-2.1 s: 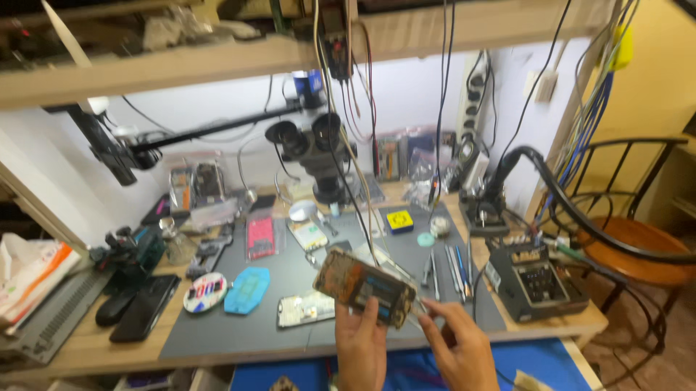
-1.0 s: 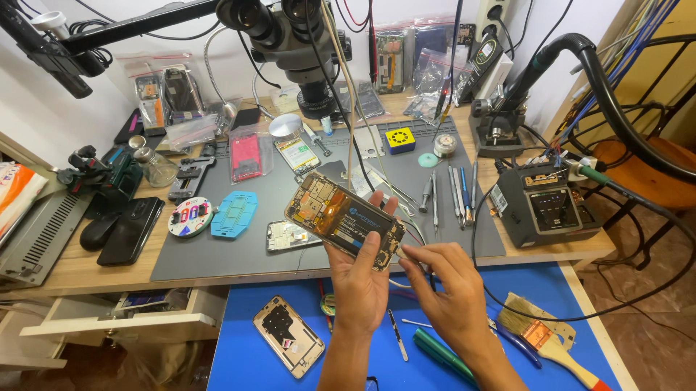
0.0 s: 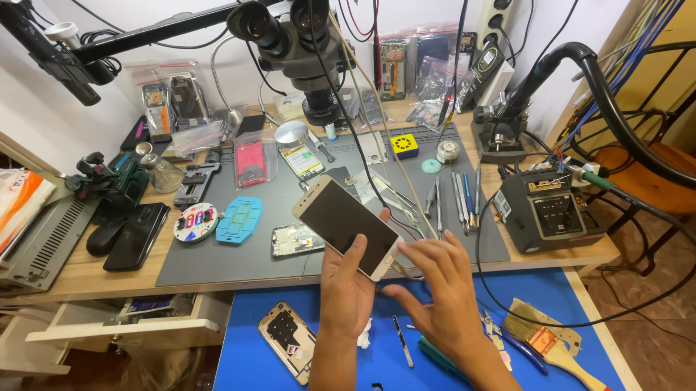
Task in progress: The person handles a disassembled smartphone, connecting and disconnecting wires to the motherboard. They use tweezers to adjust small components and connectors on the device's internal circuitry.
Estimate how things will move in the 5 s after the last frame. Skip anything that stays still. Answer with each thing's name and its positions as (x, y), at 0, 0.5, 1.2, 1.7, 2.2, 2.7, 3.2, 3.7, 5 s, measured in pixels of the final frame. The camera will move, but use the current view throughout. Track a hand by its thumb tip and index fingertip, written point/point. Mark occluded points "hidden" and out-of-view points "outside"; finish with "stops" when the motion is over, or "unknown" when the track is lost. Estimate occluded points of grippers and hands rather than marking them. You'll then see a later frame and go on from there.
gold smartphone with exposed battery: (348, 227) (380, 229) (334, 246) (335, 248) (334, 245) (333, 244) (332, 252) (334, 250) (345, 220)
beige charging cable: (391, 152) (422, 142) (415, 143) (415, 144) (410, 129) (402, 122) (406, 133) (410, 139) (396, 116)
left hand: (362, 238)/(354, 207) (394, 251)/(375, 213) (356, 237)/(341, 200) (360, 238)/(343, 201) (357, 234)/(342, 199) (355, 232)/(341, 200) (358, 239)/(343, 205) (358, 241)/(344, 206) (371, 230)/(366, 198)
right hand: (388, 284)/(399, 248) (421, 262)/(427, 256) (417, 268)/(414, 261) (416, 269)/(416, 264) (411, 269)/(413, 264) (412, 270)/(412, 265) (413, 274)/(413, 269) (414, 274)/(413, 269) (403, 270)/(405, 265)

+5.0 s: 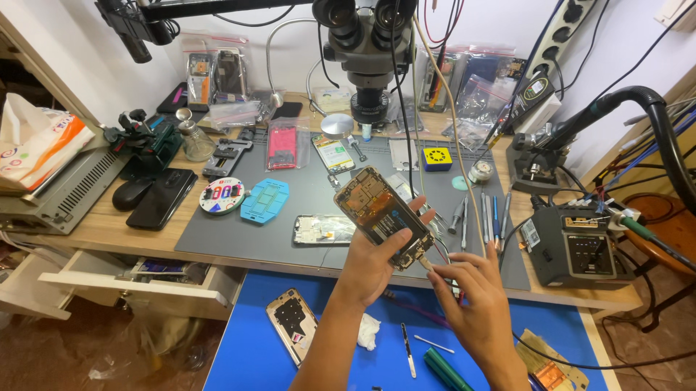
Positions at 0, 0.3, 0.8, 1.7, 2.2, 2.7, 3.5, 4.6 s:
gold smartphone with exposed battery: (384, 217) (390, 211) (396, 210) (390, 221) (389, 226) stops
beige charging cable: (454, 125) (454, 129) (461, 130) (464, 132) (466, 135) (466, 131) (466, 134) (462, 136)
left hand: (409, 231)/(407, 199) (403, 226)/(398, 203) (402, 234)/(399, 205) (401, 246)/(394, 219) (401, 250)/(393, 222) (401, 251)/(391, 222) (401, 260)/(389, 227) (401, 261)/(388, 226)
right hand: (432, 278)/(433, 273) (429, 277)/(432, 273) (441, 272)/(443, 269) (449, 267)/(449, 259) (446, 268)/(447, 259) stops

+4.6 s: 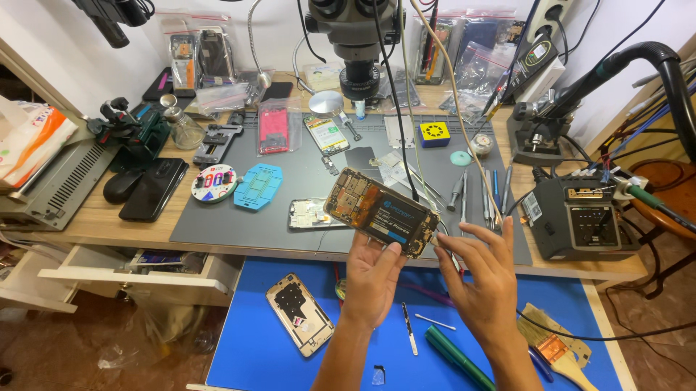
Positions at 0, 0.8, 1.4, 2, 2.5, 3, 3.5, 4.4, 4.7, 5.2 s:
beige charging cable: (457, 109) (456, 94) stops

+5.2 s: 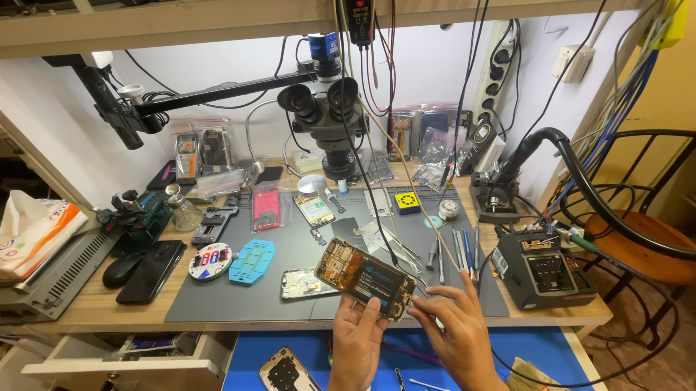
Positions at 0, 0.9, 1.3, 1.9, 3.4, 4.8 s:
gold smartphone with exposed battery: (364, 278) (447, 241) (443, 242) (428, 249) (428, 248) (391, 243)
beige charging cable: (410, 178) (381, 192) (381, 193) (388, 190) (388, 180) (393, 162)
left hand: (375, 298)/(367, 275) (444, 287)/(419, 245) (427, 283)/(414, 249) (443, 292)/(410, 248) (442, 290)/(411, 248) (393, 276)/(372, 239)
right hand: (409, 311)/(415, 305) (453, 304)/(458, 277) (451, 302)/(451, 280) (443, 307)/(442, 286) (441, 309)/(440, 286) (385, 306)/(383, 286)

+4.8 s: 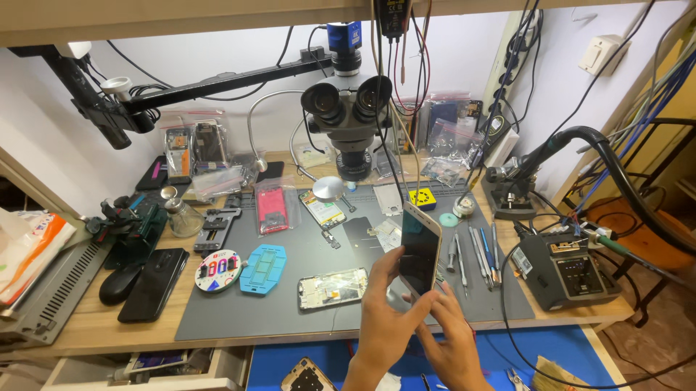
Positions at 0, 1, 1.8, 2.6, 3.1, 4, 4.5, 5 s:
gold smartphone with exposed battery: (420, 252) (392, 248) (393, 247) (396, 247) (399, 249) (398, 248) (398, 247) (392, 244)
left hand: (430, 291)/(403, 250) (393, 278)/(374, 238) (396, 277)/(377, 236) (401, 279)/(379, 237) stops
right hand: (413, 316)/(408, 295) (396, 301)/(396, 297) stops

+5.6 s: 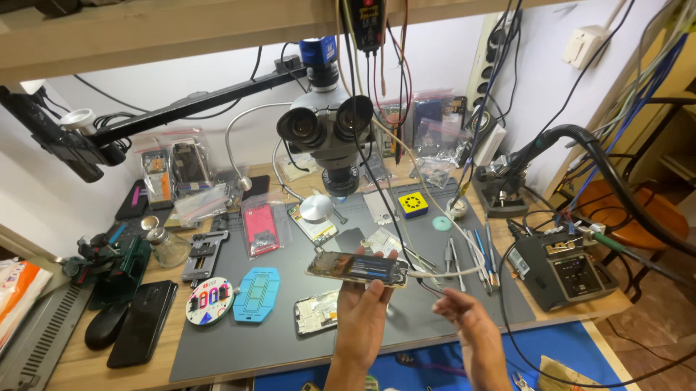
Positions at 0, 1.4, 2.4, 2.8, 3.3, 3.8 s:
gold smartphone with exposed battery: (357, 268) (536, 237) (529, 261) stops
beige charging cable: (426, 190) (493, 134) (470, 166) stops
left hand: (377, 281)/(365, 250) (406, 295)/(375, 257) (392, 294)/(370, 263) (391, 295)/(370, 265) (337, 291)/(328, 270) (276, 298)/(274, 287)
right hand: (469, 311)/(447, 290) (549, 245)/(549, 249) (543, 268)/(556, 275) (542, 271)/(566, 268) (536, 301)/(535, 309) (396, 323)/(394, 305)

